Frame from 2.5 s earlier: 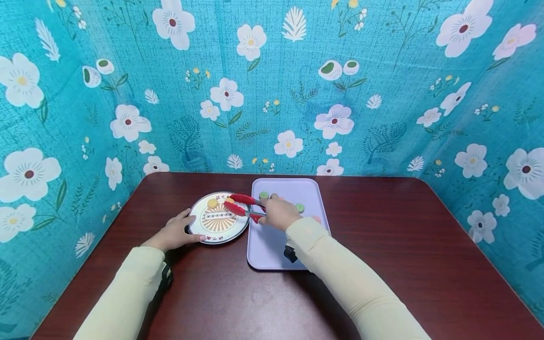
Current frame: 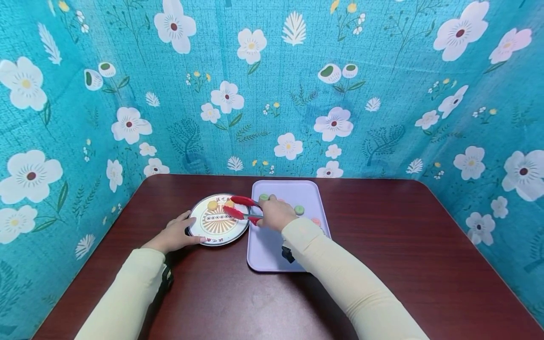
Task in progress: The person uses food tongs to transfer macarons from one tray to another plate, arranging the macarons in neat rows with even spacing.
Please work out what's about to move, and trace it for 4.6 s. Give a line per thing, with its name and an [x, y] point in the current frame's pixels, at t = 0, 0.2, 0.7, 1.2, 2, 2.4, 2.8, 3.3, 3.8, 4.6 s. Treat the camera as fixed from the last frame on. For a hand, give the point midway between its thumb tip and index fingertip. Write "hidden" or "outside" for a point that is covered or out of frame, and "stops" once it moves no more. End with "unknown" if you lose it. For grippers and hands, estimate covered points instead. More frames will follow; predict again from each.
red-tipped food tongs: [250, 211] [250, 210] [251, 209] [251, 208] [253, 207] [254, 207] [256, 206] [262, 206] [269, 206] [280, 210]
right hand: [263, 215] [263, 215] [263, 214] [263, 212] [266, 212] [268, 212] [270, 212] [276, 212] [283, 212] [295, 217]

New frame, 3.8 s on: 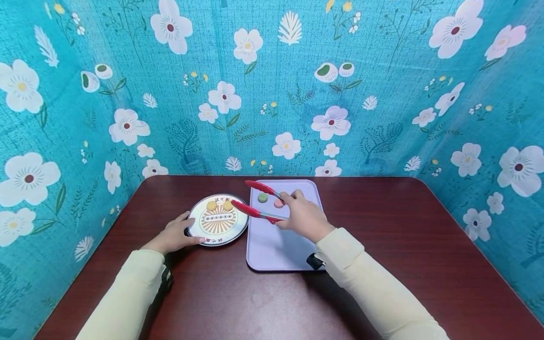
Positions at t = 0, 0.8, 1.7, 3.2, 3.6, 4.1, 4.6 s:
red-tipped food tongs: [268, 205] [279, 209] [288, 211] [305, 218] [308, 218] [314, 219] [320, 220]
right hand: [282, 211] [294, 215] [303, 219] [321, 226] [325, 226] [330, 228] [337, 230]

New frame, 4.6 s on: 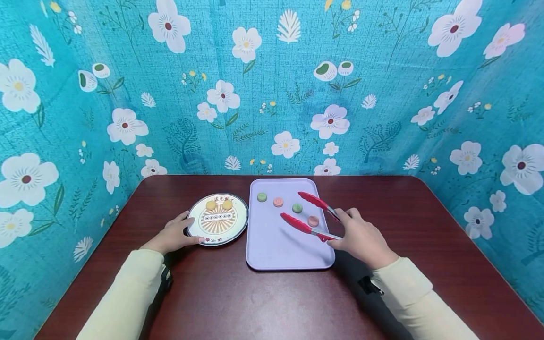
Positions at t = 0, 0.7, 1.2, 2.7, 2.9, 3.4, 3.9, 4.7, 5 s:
red-tipped food tongs: [320, 219] [327, 222] [331, 224] [337, 230] [337, 231] stops
right hand: [337, 229] [344, 232] [348, 233] [354, 240] [355, 242] [356, 243] stops

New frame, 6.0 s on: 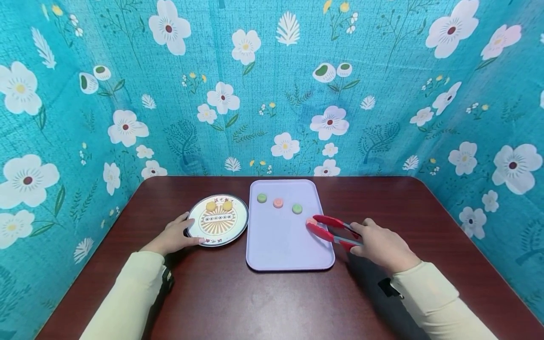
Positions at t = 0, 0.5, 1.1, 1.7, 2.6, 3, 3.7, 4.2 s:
red-tipped food tongs: [340, 232] [338, 230] [334, 225] [327, 221] [316, 213] [314, 209] [306, 205] [299, 202]
pink macaron: [311, 222] [309, 218] [305, 212] [297, 207] [287, 199] [284, 195] [277, 192] [269, 190]
right hand: [357, 244] [355, 241] [350, 236] [343, 232] [332, 223] [329, 219] [323, 214] [315, 210]

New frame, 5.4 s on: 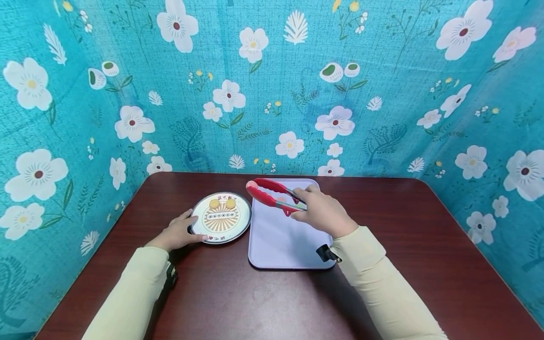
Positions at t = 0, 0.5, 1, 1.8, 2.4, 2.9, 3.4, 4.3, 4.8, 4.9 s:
red-tipped food tongs: [283, 198] [275, 201] [269, 202] [261, 202] [257, 203] [253, 205] [251, 206] [246, 209] stops
pink macaron: [252, 185] [244, 189] [238, 190] [231, 193] [226, 195] [223, 197] [220, 198] [217, 202] stops
right hand: [297, 205] [289, 208] [282, 208] [274, 210] [268, 210] [265, 210] [262, 212] [258, 214] stops

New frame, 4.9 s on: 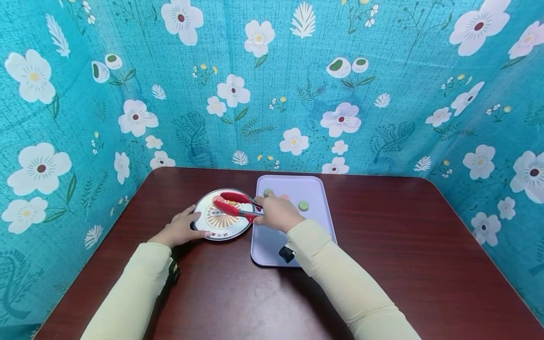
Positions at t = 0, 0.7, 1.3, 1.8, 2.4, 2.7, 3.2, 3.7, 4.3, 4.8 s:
red-tipped food tongs: [247, 207] [243, 210] [241, 213] stops
pink macaron: [218, 199] [217, 202] [216, 207] [214, 208] stops
right hand: [258, 211] [255, 214] [253, 216] stops

